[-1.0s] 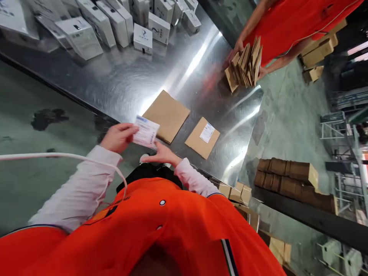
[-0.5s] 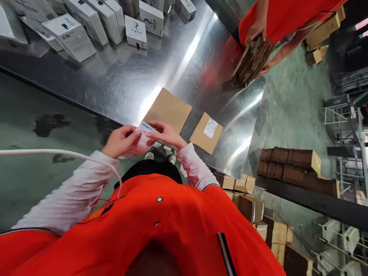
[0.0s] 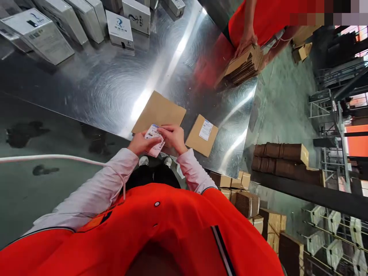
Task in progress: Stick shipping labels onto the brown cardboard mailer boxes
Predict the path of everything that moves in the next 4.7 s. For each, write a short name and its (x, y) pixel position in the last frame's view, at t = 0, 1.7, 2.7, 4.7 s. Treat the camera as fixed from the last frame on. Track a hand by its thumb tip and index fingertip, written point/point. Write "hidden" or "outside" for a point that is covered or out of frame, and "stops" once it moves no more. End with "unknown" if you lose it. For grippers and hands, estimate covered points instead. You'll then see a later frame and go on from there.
strip of shipping labels: (154, 140) (152, 98) (159, 134) (161, 140)
flat brown cardboard mailer: (160, 115) (197, 127) (204, 133) hidden
left hand: (161, 138)/(155, 137) (163, 122)/(156, 119) (163, 131)/(158, 131) (163, 141)/(158, 135)
right hand: (159, 127)/(158, 127) (203, 134)/(204, 132) (162, 121)/(161, 122) (156, 143)/(155, 143)

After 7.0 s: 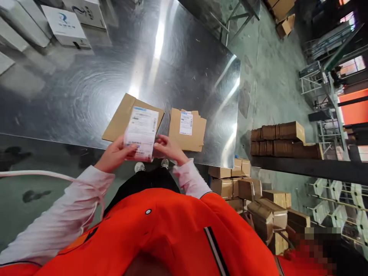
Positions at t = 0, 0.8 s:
strip of shipping labels: (141, 133) (132, 142)
left hand: (141, 146)/(138, 138) (134, 137)/(131, 139)
right hand: (154, 140)/(159, 136) (136, 131)/(139, 132)

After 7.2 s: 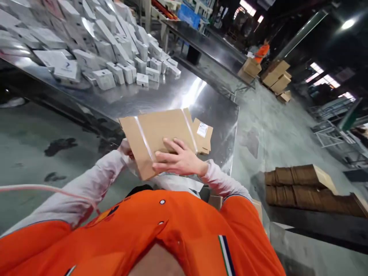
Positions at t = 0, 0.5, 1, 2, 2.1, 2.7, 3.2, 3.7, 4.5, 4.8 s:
strip of shipping labels: hidden (113, 75) (113, 75) (113, 75) (113, 75) (113, 75) (125, 104) (132, 123) (154, 115) (154, 111)
bundle of flat cardboard mailers: (160, 140) (156, 122) (165, 114) (161, 116) (161, 116) (160, 116) (157, 105) stops
white plastic strap: (144, 138) (154, 107) (167, 98) (165, 103) (165, 101) hidden hidden hidden hidden hidden
white plastic strap: (190, 130) (169, 142) (164, 129) (141, 155) (141, 155) (141, 155) (141, 155) hidden hidden hidden
right hand: (165, 176)/(154, 169) (133, 121)/(138, 108) (176, 127)/(181, 128) (152, 105)/(155, 101) (152, 106)/(155, 103) (151, 108)/(153, 104) (185, 111)/(184, 113) (167, 121)/(174, 117) (152, 119)/(153, 120) (155, 114)/(155, 116)

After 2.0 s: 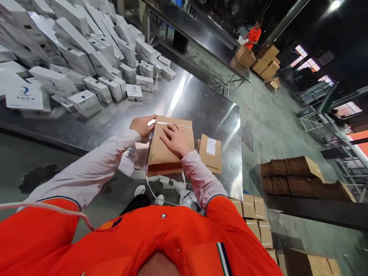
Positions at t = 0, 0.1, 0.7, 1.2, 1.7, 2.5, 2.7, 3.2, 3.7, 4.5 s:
strip of shipping labels: (129, 161) (129, 161) (129, 161) (142, 173) (150, 180) (183, 176) (183, 172) (168, 176) (182, 152) (153, 166)
left hand: (156, 123)/(157, 115) (155, 122)/(157, 116) (167, 118)/(165, 121) unknown
right hand: (160, 135)/(162, 128) (160, 136)/(162, 130) (159, 139)/(160, 132) (200, 139)/(196, 136) (185, 160)/(188, 147) (171, 165)/(170, 162) (173, 157)/(171, 157) (167, 164)/(167, 163) (173, 119)/(175, 119) (162, 142)/(162, 130)

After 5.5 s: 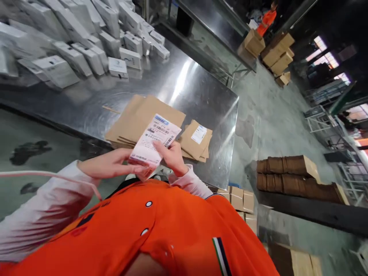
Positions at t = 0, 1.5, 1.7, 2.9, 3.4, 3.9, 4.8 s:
strip of shipping labels: (154, 144) hidden hidden (125, 119) (145, 146) (149, 146) (133, 160)
flat brown cardboard mailer: (148, 120) (148, 120) (148, 120) (202, 120) (200, 136) stops
white shipping label: (160, 135) (160, 124) (161, 117) (207, 113) (204, 133) stops
white shipping label: hidden hidden hidden (127, 105) (149, 138) (150, 142) (147, 121)
right hand: (146, 146)/(147, 143) (158, 114)/(159, 105) (142, 130)/(142, 116) (212, 128)/(210, 128) (138, 154)/(141, 148) (150, 133)/(148, 136) (134, 111)/(138, 100)

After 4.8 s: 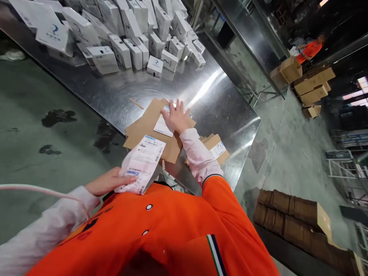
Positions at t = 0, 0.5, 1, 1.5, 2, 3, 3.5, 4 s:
strip of shipping labels: (143, 163) (154, 116) (169, 129) (157, 155) (154, 147) (122, 168) (152, 127) (145, 120)
flat brown cardboard mailer: (159, 129) (168, 141) (193, 149) (211, 155) (211, 155) (211, 155) (211, 155) hidden
flat brown cardboard mailer: hidden hidden (150, 132) (150, 132) (150, 132) (150, 132) (168, 140) (219, 155)
white shipping label: (166, 122) (167, 123) (191, 137) (217, 151) (217, 151) (217, 151) (217, 151) hidden
white shipping label: (147, 153) (163, 97) (178, 115) (157, 152) (168, 126) (163, 131) (174, 126) (223, 144)
left hand: (140, 178)/(139, 176) (155, 120)/(152, 121) (165, 145)/(160, 137) (164, 150)/(158, 151) (152, 162)/(153, 155) (112, 188)/(109, 184) (152, 125)/(144, 126) (140, 134)/(139, 127)
right hand: (158, 114)/(165, 103) (173, 148)/(183, 144) unknown

